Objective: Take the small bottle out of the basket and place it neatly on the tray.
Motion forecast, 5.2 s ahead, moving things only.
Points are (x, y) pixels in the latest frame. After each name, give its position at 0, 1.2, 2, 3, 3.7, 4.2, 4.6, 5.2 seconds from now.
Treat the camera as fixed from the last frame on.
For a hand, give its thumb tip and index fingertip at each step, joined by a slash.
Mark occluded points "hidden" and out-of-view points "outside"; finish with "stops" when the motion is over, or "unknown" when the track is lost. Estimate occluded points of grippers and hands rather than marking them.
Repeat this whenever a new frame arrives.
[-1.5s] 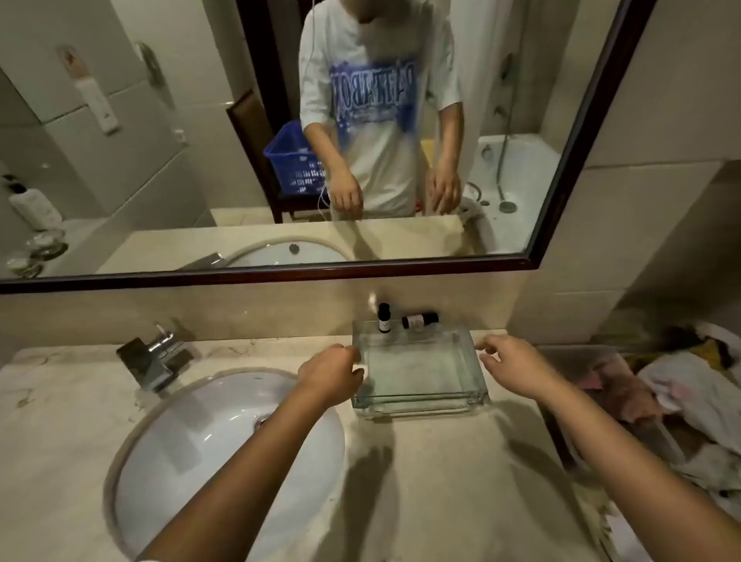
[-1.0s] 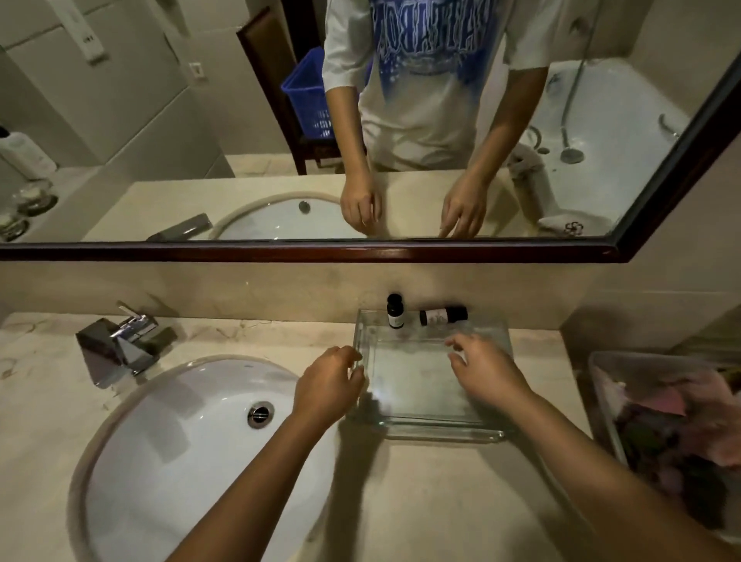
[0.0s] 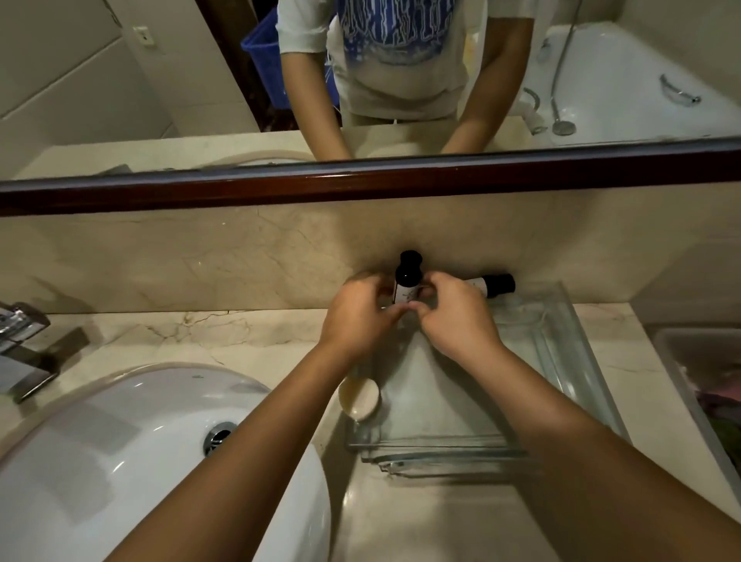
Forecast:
small dark bottle with white label: (408, 279) (375, 283) stops
small dark bottle with white label: (486, 286) (486, 286) (480, 287) (432, 284) (408, 280) stops
left hand: (414, 298)/(394, 280) (381, 303)/(363, 279) (456, 311)/(447, 286) (374, 316)/(354, 306) (387, 303)/(368, 287) (386, 300)/(370, 280) stops
right hand: (408, 296)/(414, 277) (373, 299)/(394, 302) (513, 289)/(508, 267) (413, 291)/(426, 262) (399, 300)/(413, 263) (399, 300)/(413, 267) (395, 305)/(419, 267) (398, 301)/(420, 293)

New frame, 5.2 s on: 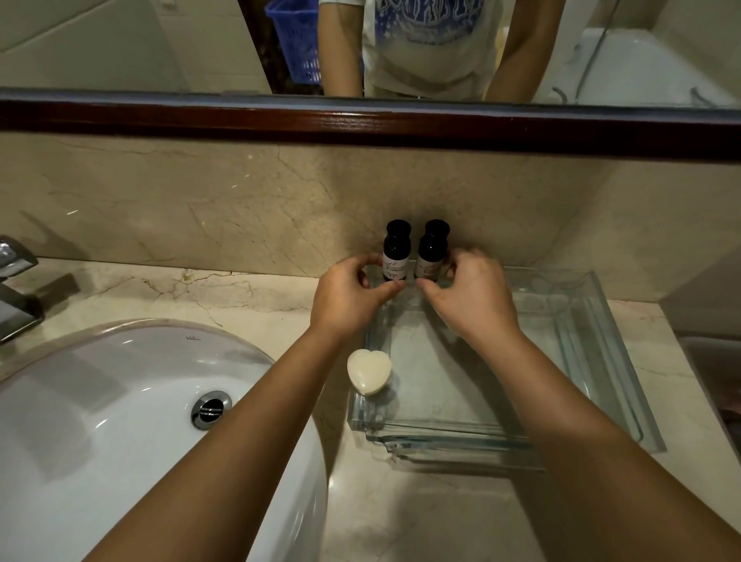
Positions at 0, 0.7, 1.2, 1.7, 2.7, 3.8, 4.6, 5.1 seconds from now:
left hand: (404, 274)/(385, 246) (401, 273)/(384, 247) (317, 284)/(318, 259) unknown
right hand: (417, 275)/(440, 270) (418, 276)/(441, 273) (453, 322)/(471, 293) outside/(288, 493) unknown

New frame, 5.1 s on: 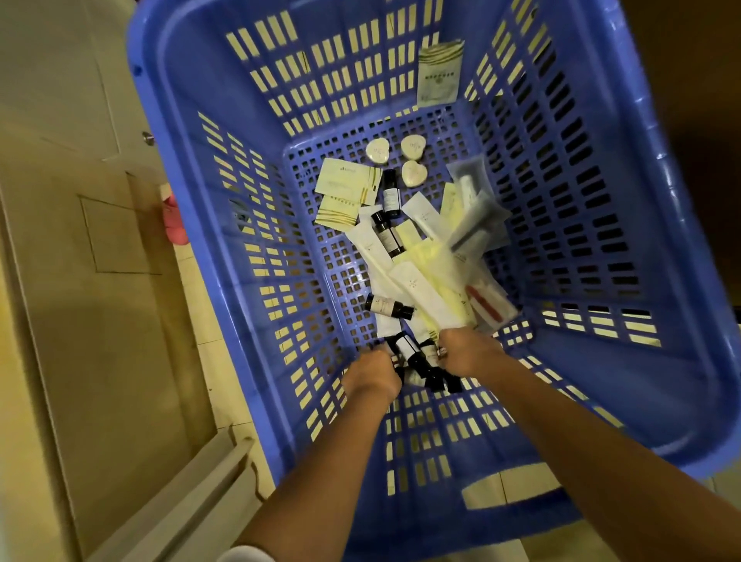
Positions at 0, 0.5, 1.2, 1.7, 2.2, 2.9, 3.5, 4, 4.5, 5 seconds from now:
small dark bottle with white label: hidden (391, 355) (391, 347) (430, 258) (393, 321) hidden hidden hidden hidden hidden
small dark bottle with white label: (445, 371) (450, 357) (448, 301) (483, 237) (657, 240) hidden hidden hidden hidden hidden
left hand: (385, 370)/(382, 352) (381, 365)/(367, 339) (393, 356)/(377, 357) (440, 264)/(430, 248) (384, 299)/(392, 249) unknown
right hand: (441, 358)/(444, 347) (450, 367)/(463, 329) (443, 303)/(447, 296) (483, 248)/(481, 230) (680, 234)/(605, 183) unknown

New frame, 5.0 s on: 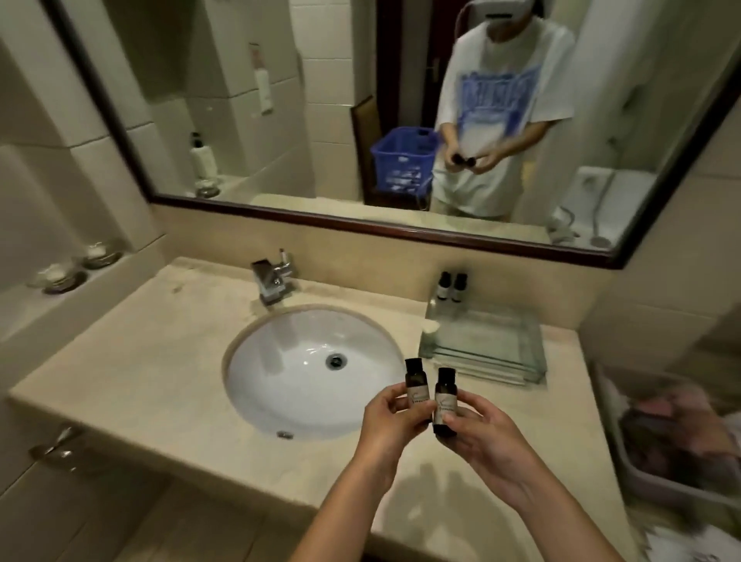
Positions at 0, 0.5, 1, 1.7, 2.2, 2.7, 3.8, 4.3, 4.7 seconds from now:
small dark bottle with white label: (417, 386) (455, 293) (466, 296) (475, 297) (477, 295) stops
small dark bottle with white label: (446, 401) (497, 294) stops
left hand: (433, 406)/(425, 390) (462, 302)/(451, 295) (471, 304)/(467, 292) (478, 305)/(470, 293) (478, 305)/(473, 292) (475, 317)/(473, 301) (481, 314)/(474, 300) stops
right hand: (440, 419)/(439, 390) (489, 304)/(503, 290) (481, 311)/(490, 295) (486, 306)/(496, 292) (489, 304)/(496, 289) (503, 292)/(502, 280) (475, 283)/(471, 275) (476, 283)/(472, 273) (485, 278)/(483, 263)

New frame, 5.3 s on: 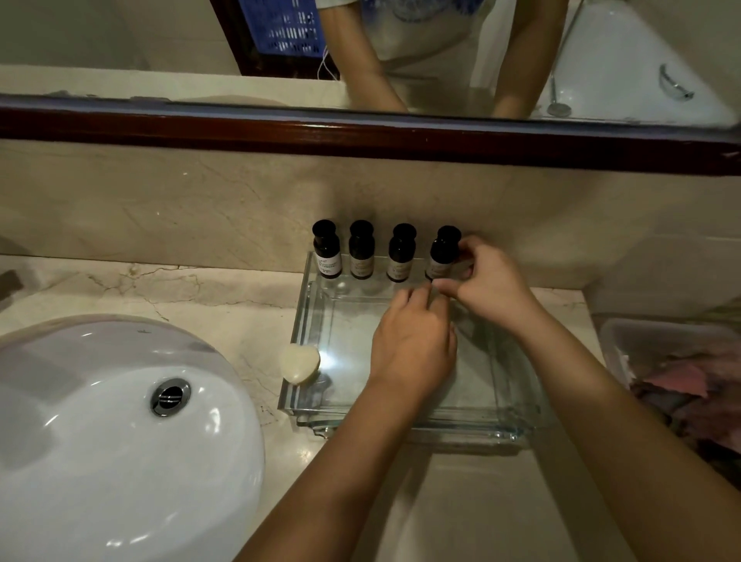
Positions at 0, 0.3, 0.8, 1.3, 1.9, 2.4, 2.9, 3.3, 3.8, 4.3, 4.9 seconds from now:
left hand: (449, 316)/(440, 286) (443, 313)/(439, 275) (433, 311)/(429, 274) (424, 316)/(420, 287) (418, 310)/(415, 281) (411, 308)/(408, 280) (427, 313)/(426, 284) (435, 315)/(430, 291) (433, 311)/(429, 289) (429, 314)/(427, 288) (318, 401)/(332, 355)
right hand: (432, 277)/(447, 238) (430, 268)/(441, 242) (428, 267)/(437, 245) (435, 281)/(452, 244) (400, 236)/(388, 209) (396, 238)/(388, 211) (446, 211)/(441, 183) (424, 279)/(445, 260) (424, 272)/(443, 264) (431, 278)/(452, 254) (506, 354)/(500, 321)

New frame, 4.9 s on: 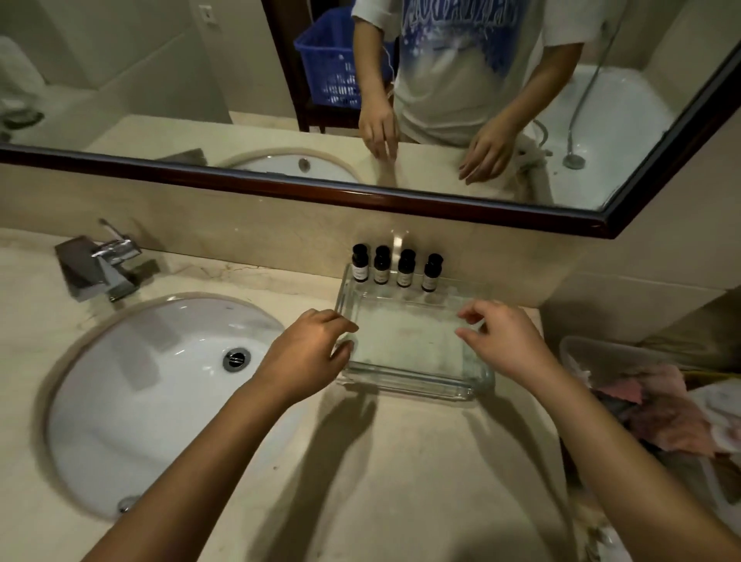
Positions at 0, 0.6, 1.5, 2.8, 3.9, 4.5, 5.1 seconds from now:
left hand: (353, 333)/(361, 315) outside unknown
right hand: (454, 323)/(455, 308) outside unknown

